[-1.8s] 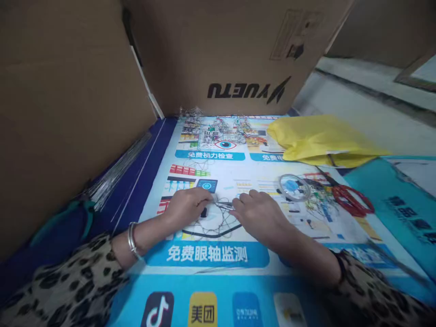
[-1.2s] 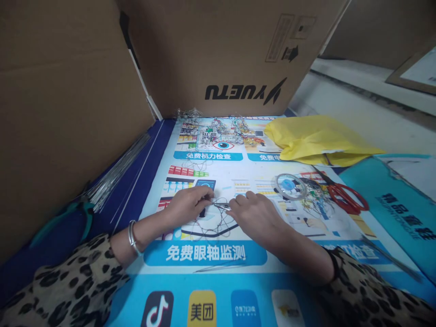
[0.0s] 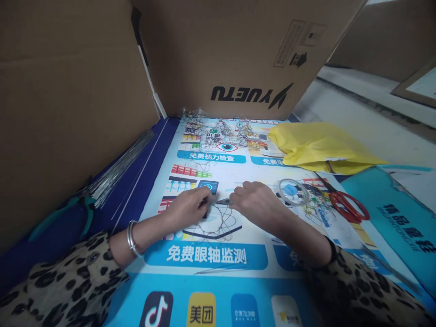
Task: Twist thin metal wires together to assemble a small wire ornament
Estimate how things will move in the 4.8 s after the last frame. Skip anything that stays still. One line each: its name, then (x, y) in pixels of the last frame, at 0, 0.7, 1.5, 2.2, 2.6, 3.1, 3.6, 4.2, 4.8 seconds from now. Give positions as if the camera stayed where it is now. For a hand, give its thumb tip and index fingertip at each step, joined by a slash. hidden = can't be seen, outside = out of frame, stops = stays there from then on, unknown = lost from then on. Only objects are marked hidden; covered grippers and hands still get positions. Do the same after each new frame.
right hand: (233, 205)/(238, 205) (238, 201)/(236, 203) (232, 208)/(238, 206) (232, 213)/(234, 216) (234, 214)/(233, 214) (230, 215)/(231, 213) (230, 215)/(236, 214) stops

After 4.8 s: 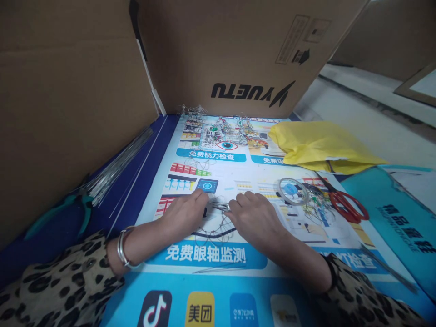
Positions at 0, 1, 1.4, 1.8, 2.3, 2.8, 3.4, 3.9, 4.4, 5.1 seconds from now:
right hand: (228, 211)/(234, 211) (231, 216)/(237, 216) (229, 213)/(237, 214) (228, 215)/(237, 218) (227, 217)/(234, 218) (226, 217)/(233, 217) (229, 217)/(236, 217) (230, 211)/(233, 213) (234, 207)/(231, 210) (237, 203)/(234, 205)

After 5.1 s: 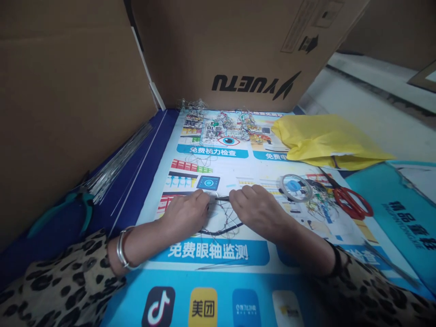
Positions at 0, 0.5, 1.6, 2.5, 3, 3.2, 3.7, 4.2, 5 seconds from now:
needle-nose pliers: (227, 199) (228, 200) (228, 202) (237, 202) (228, 211) (225, 211) (225, 210) (225, 209) (223, 208)
left hand: (202, 204)/(203, 206) (202, 204)/(203, 206) (211, 202)/(214, 210) (213, 204)/(214, 210) (213, 202)/(217, 206) (212, 202)/(218, 206) (213, 205)/(221, 197) (211, 206)/(219, 195) (208, 209)/(223, 194)
right hand: (240, 200)/(237, 202) (240, 202)/(239, 205) (240, 200)/(239, 205) (239, 209)/(234, 198) (235, 215)/(236, 214) (236, 215)/(233, 210) (232, 216)/(234, 213) (229, 215)/(234, 212) (231, 209)/(233, 212)

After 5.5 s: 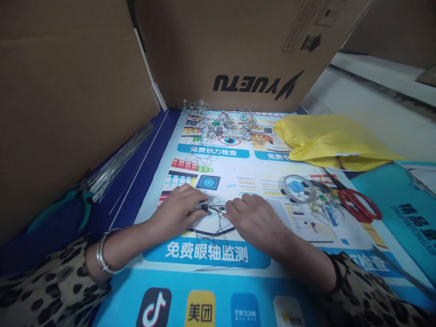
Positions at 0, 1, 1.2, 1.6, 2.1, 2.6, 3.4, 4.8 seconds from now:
left hand: (207, 211)/(209, 201) (203, 204)/(204, 208) (203, 204)/(205, 207) (202, 205)/(205, 211) (201, 205)/(205, 212) (202, 204)/(205, 209) stops

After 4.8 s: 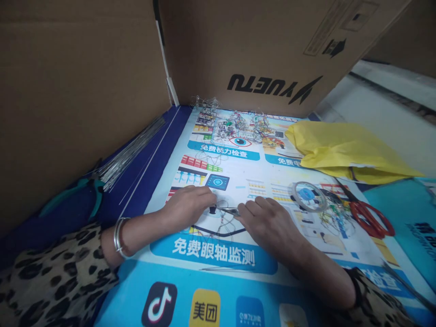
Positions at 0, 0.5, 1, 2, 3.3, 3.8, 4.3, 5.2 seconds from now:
right hand: (240, 215)/(245, 219) (242, 214)/(246, 219) (239, 214)/(243, 216) (233, 216)/(239, 216) stops

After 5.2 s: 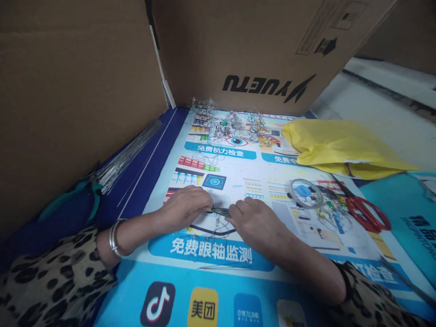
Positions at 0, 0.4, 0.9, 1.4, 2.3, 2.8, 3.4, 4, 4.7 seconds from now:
needle-nose pliers: (226, 213) (226, 212) (244, 196) (238, 196) (237, 211) (236, 211) (231, 217) (228, 220) (226, 224)
small wire ornament: (215, 219) (216, 218) (217, 215) (216, 214) (216, 218) (216, 219) (214, 228) (212, 230) (210, 234)
left hand: (210, 205)/(210, 213) (210, 205)/(210, 211) (210, 205)/(213, 208) (208, 200)/(211, 202) (209, 202)/(211, 206) (209, 208)/(214, 211) (212, 215)/(216, 214) (211, 219)/(217, 218) (212, 221)/(216, 220)
right hand: (228, 217)/(234, 218) (228, 217)/(234, 218) (243, 201)/(238, 202) (239, 202)/(233, 193) (242, 217)/(247, 219) (241, 219)/(244, 217) (233, 226)/(240, 221) (230, 227)/(237, 224) (226, 232)/(228, 225)

